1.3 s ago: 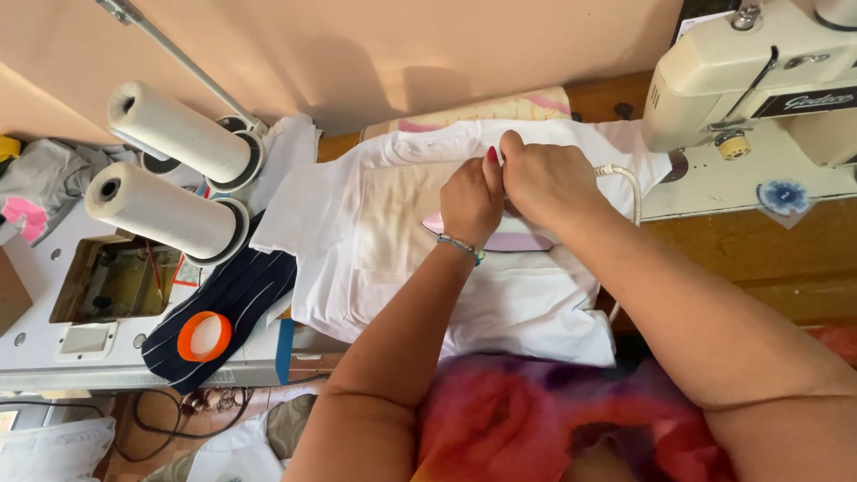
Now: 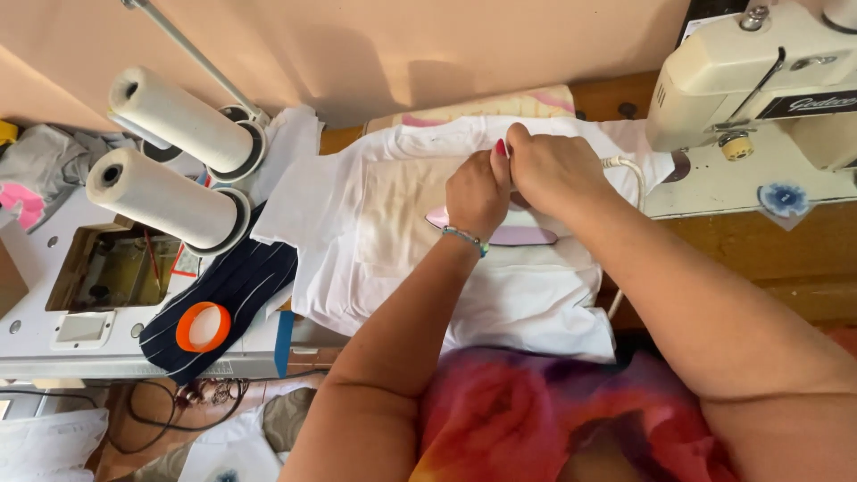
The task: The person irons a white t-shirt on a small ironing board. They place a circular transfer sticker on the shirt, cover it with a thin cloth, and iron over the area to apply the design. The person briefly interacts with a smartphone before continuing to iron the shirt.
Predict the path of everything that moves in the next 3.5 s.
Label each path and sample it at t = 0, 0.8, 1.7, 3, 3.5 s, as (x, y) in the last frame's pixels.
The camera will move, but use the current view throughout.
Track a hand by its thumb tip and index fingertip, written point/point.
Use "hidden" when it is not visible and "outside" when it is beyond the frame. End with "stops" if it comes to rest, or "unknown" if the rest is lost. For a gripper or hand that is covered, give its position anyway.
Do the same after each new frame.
pink and white clothes iron: (513, 221) (516, 202) (518, 211) (521, 211) (538, 203)
left hand: (502, 149)/(502, 176) (505, 131)/(504, 156) (508, 135)/(510, 159) (498, 138)/(495, 167) (543, 150)/(537, 148)
right hand: (518, 153)/(518, 155) (522, 133)/(523, 133) (530, 140)/(527, 140) (537, 135)/(520, 144) (559, 195)/(558, 155)

